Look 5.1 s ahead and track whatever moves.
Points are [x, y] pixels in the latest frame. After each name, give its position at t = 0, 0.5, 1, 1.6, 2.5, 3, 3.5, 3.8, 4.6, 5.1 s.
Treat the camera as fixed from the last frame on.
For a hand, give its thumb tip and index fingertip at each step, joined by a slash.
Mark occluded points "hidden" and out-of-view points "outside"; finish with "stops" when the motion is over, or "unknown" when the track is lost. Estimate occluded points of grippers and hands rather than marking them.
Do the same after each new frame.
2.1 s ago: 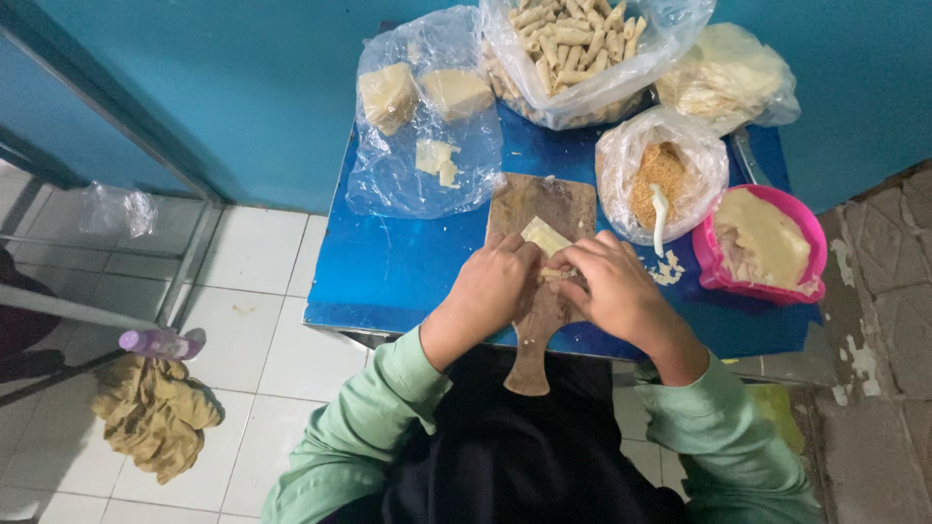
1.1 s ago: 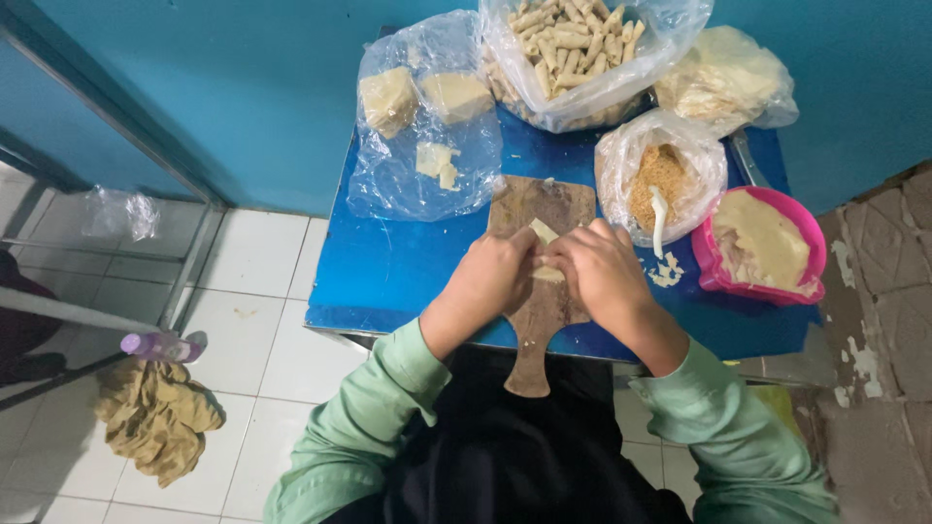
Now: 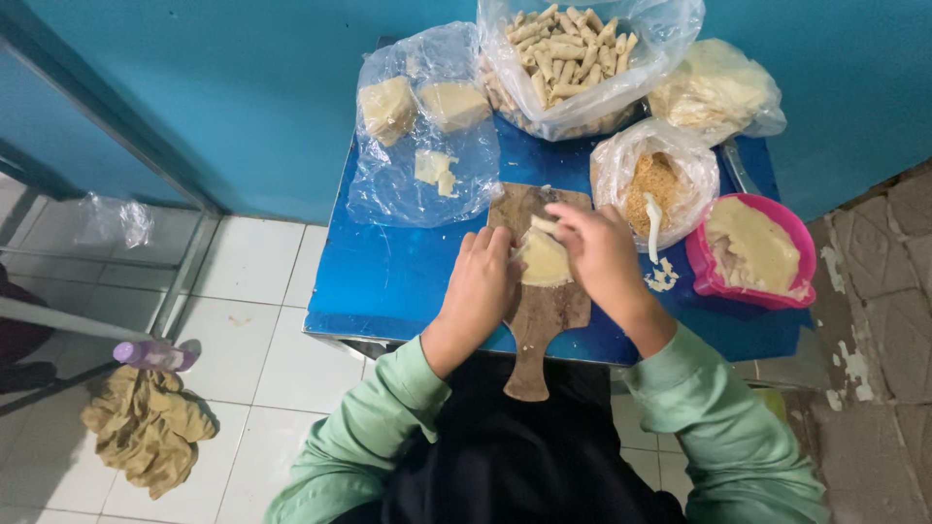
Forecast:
white plastic spoon: [654, 224] [651, 223] [680, 198] [695, 191] [636, 232] [574, 257] [626, 229] [672, 213] stops
small pastry wrapper roll: [545, 226] [582, 205] hidden hidden hidden hidden hidden hidden hidden hidden
left hand: [520, 264]/[514, 246] [561, 191]/[565, 191] [568, 191]/[574, 149] [519, 276]/[507, 266] [518, 273]/[507, 268] [512, 261]/[503, 261] [522, 269]/[517, 257] [537, 262]/[539, 245] [530, 266]/[539, 248] [532, 280]/[538, 268]
right hand: [560, 229]/[549, 210] [662, 261]/[649, 224] [687, 198]/[685, 191] [745, 177]/[731, 179] [691, 225]/[675, 224] [609, 251]/[597, 248] [678, 231]/[663, 224] [693, 217]/[695, 200] [564, 265]/[570, 252] [566, 286]/[555, 271]

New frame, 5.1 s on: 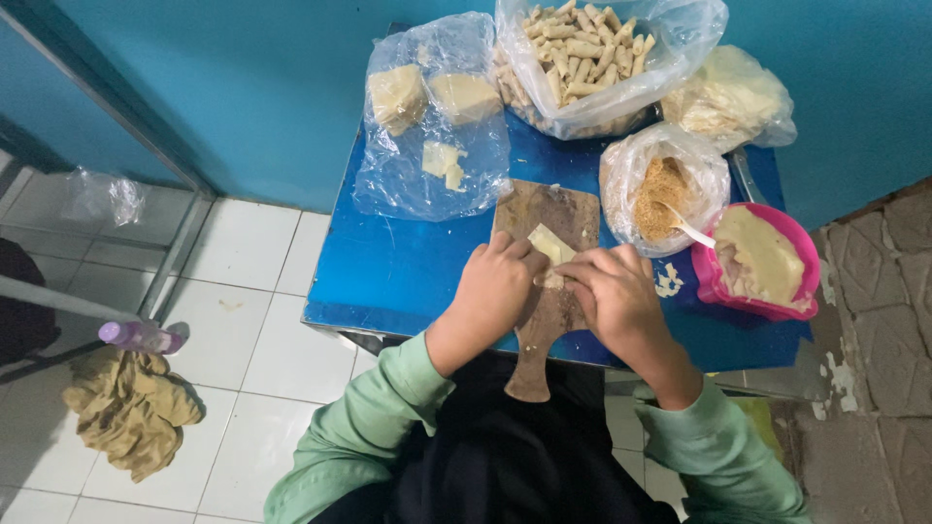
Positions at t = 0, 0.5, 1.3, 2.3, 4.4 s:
left hand: [535, 278]/[542, 266] [541, 271]/[539, 265] [535, 257]/[528, 256] [529, 240]/[523, 242] unknown
right hand: [570, 286]/[560, 270] [563, 285]/[564, 267] [552, 256]/[557, 252] [553, 242]/[557, 234] [714, 307]/[725, 297]

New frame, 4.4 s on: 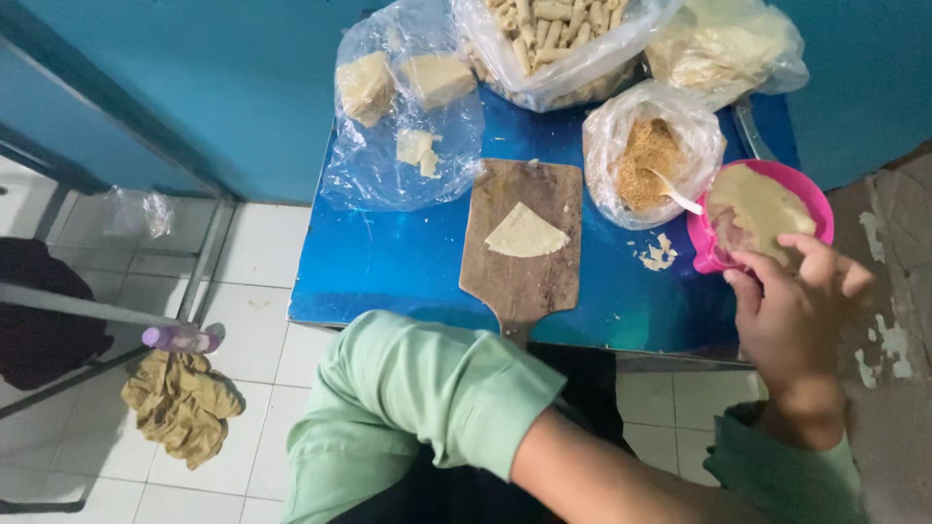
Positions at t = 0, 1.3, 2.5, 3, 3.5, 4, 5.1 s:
white plastic spoon: [674, 192] [674, 192] [674, 192] [674, 192] [674, 192] [685, 187] [707, 151]
right hand: [728, 278]/[741, 265] [715, 272]/[739, 253] [580, 227]/[545, 196] [618, 267]/[579, 239] [563, 277]/[529, 250] [690, 208]/[712, 171] [762, 136]/[744, 135]

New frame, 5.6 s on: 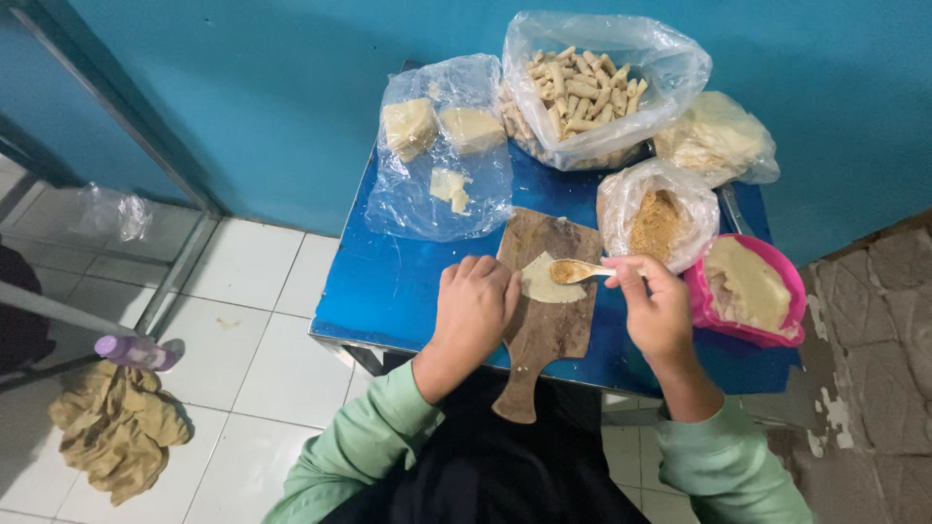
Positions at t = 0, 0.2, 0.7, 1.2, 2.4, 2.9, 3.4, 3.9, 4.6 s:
white plastic spoon: [588, 271] [578, 277] [608, 262] [672, 243] stops
left hand: [518, 281]/[508, 283] [523, 287]/[508, 281] [522, 278]/[513, 276] [543, 279]/[546, 267] [538, 285]/[548, 265] [541, 289]/[542, 286] [546, 280]/[535, 274] [536, 279]/[533, 271] [534, 268]/[534, 263]
right hand: [620, 264]/[608, 260] [605, 282]/[596, 275] [656, 263]/[642, 256] [642, 269]/[651, 242] [580, 274]/[587, 253] [561, 302]/[558, 288] [554, 281]/[563, 282] [553, 280]/[554, 273] [553, 272]/[557, 268]

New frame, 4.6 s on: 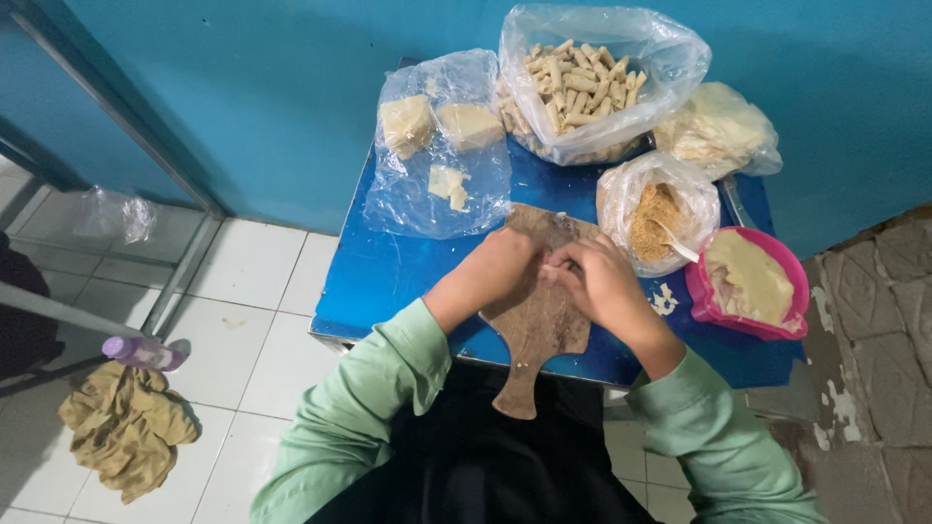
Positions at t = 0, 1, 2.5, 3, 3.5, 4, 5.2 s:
small pastry wrapper roll: [545, 265] [546, 251] [589, 346] [617, 291] hidden hidden hidden
clear plastic bag of cut wrappers: [438, 151] [438, 151] [438, 151] [438, 151] [441, 149] [439, 140] [429, 135]
left hand: [535, 265]/[534, 259] [529, 258]/[534, 248] [559, 342]/[563, 308] [516, 292]/[501, 283] [427, 247]/[435, 204] [447, 176]/[449, 157] [469, 125]/[454, 97]
right hand: [554, 268]/[557, 264] [561, 260]/[548, 246] [602, 366]/[606, 350] [627, 318]/[629, 307] [539, 239]/[539, 193] [536, 282]/[519, 256] [531, 285]/[516, 263]

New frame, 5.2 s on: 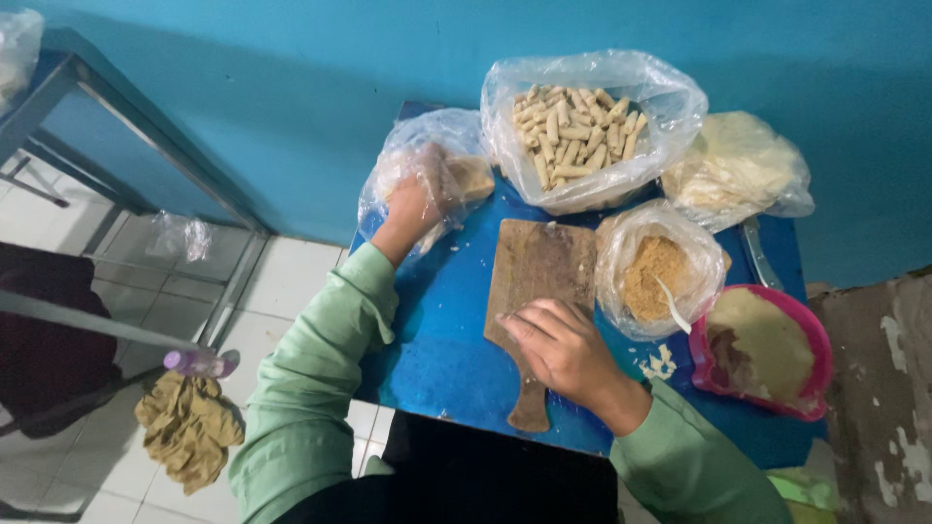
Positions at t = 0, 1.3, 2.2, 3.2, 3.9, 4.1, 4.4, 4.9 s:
small stack of pastry wrappers: hidden [533, 248] [544, 263] [497, 239] [542, 260] [547, 264] [547, 263] [542, 273]
clear plastic bag of cut wrappers: [425, 182] [423, 202] stops
left hand: [465, 171]/[451, 142] [514, 229]/[521, 231] [518, 252]/[554, 260] [487, 250]/[491, 226] [511, 262]/[545, 250] [519, 276]/[547, 257] [529, 292]/[547, 253] [525, 284]/[543, 259]
right hand: [519, 339]/[502, 319] [513, 331]/[527, 295] [543, 283]/[547, 274] [543, 288]/[544, 280] [539, 294]/[546, 272] [543, 286]/[547, 274] [547, 284]/[548, 272] [613, 256]/[605, 255]

